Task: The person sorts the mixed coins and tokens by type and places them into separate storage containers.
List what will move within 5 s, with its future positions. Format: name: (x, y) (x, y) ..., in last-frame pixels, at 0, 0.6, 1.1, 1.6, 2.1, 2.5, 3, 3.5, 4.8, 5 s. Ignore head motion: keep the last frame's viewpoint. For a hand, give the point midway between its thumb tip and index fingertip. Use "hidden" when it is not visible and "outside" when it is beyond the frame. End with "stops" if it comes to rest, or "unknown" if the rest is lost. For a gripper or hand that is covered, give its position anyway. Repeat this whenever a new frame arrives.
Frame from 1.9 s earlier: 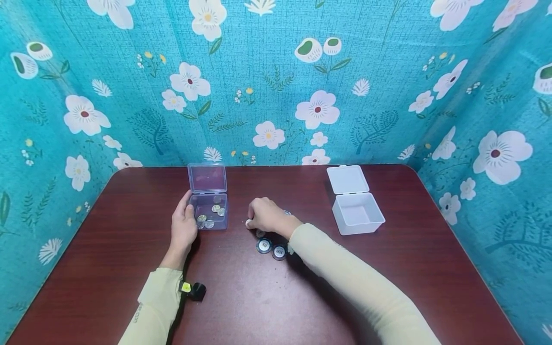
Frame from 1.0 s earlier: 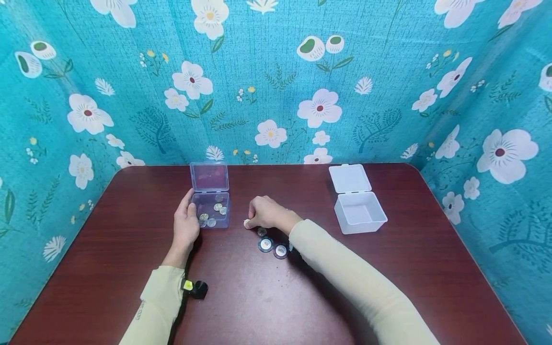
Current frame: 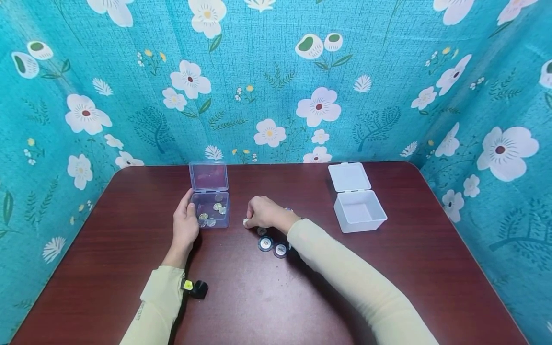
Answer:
right hand: (252, 224) (250, 223) (250, 223) (250, 222) (257, 233) (265, 235) stops

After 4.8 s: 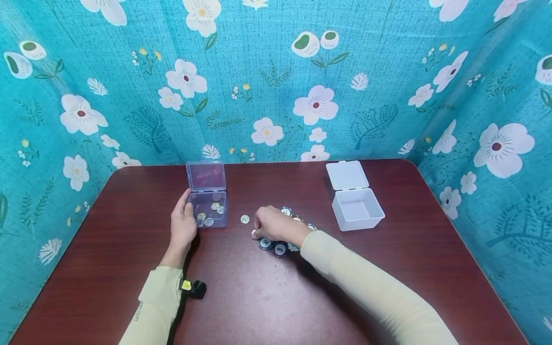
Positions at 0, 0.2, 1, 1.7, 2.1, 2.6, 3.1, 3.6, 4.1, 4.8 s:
right hand: (259, 237) (259, 236) (258, 235) (254, 231) (254, 231) (257, 232) (249, 220) stops

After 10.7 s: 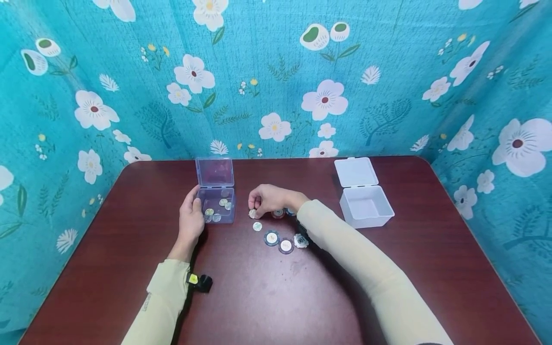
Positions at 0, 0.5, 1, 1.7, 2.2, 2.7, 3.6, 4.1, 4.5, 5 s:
silver coin: (253, 214) (253, 215) (247, 208) (222, 199) (217, 211) stops
right hand: (258, 214) (260, 214) (253, 209) (228, 200) (219, 199) (231, 200) (255, 220) (259, 224) stops

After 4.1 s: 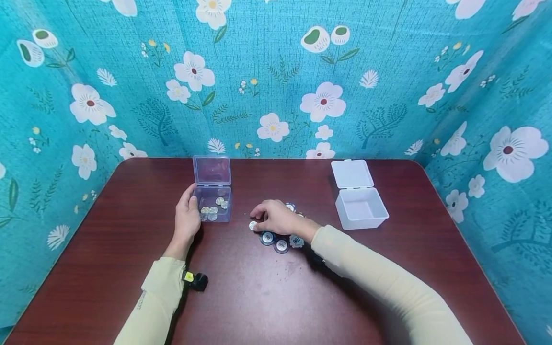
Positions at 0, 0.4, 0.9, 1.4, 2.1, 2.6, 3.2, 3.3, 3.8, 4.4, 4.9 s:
silver coin: (253, 225) (254, 226) (253, 225) (253, 225) (253, 221) (250, 221) (250, 221) (250, 221) (244, 231) (226, 253) (223, 251)
right hand: (256, 224) (257, 224) (257, 225) (258, 226) (255, 224) (255, 221) (254, 222) (254, 222) (257, 223) (233, 243) (224, 253)

